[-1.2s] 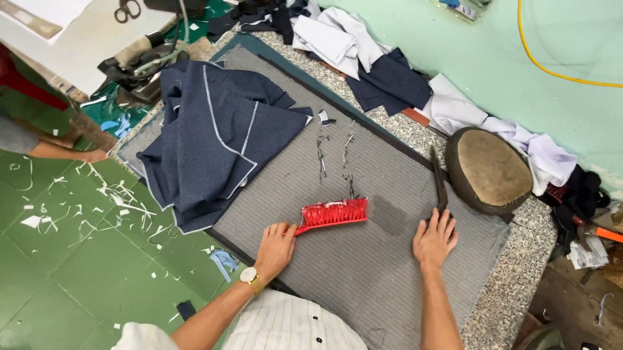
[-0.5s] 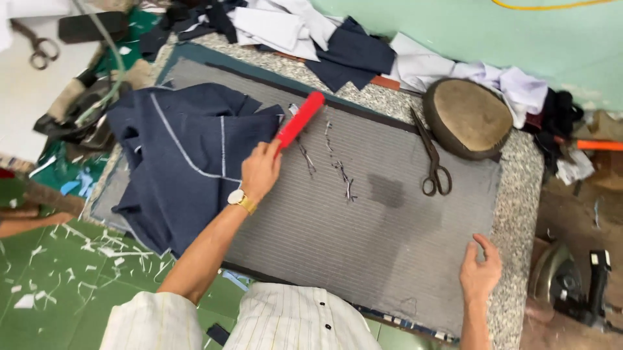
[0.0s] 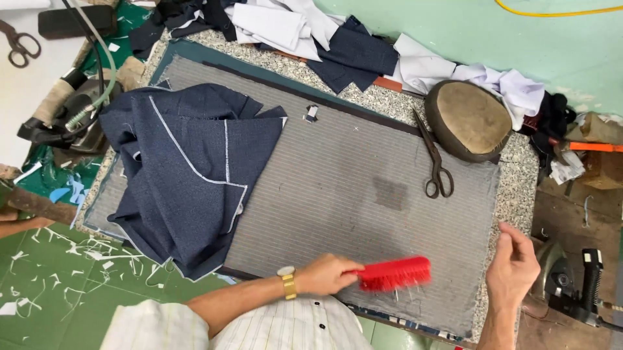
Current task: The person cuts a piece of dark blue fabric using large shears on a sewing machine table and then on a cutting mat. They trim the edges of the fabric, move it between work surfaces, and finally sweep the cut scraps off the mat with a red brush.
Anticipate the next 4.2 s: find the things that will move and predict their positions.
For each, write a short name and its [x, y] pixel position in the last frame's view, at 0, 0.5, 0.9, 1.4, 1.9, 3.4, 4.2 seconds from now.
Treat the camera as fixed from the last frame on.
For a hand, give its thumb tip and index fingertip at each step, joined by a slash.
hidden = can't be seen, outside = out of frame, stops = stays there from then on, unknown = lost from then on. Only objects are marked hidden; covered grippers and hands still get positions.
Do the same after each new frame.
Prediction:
red hand brush: [391, 272] [353, 177] [289, 158] [327, 135] [445, 227] [354, 69] [354, 69]
large dark metal shears: [434, 157] [434, 157] [434, 157] [434, 157] [434, 157] [438, 179] [503, 197]
left hand: [352, 265]/[363, 263] [331, 212]/[333, 209] [306, 208]/[304, 201] [341, 192]/[338, 178] [440, 265]/[447, 254] [358, 201]/[357, 192] [270, 195]/[256, 178]
right hand: [507, 237]/[503, 227] [521, 265]/[516, 256] [557, 302]/[549, 293] [586, 325]/[579, 316] [617, 327]/[612, 318] [437, 199]/[449, 190] [489, 227]/[502, 221]

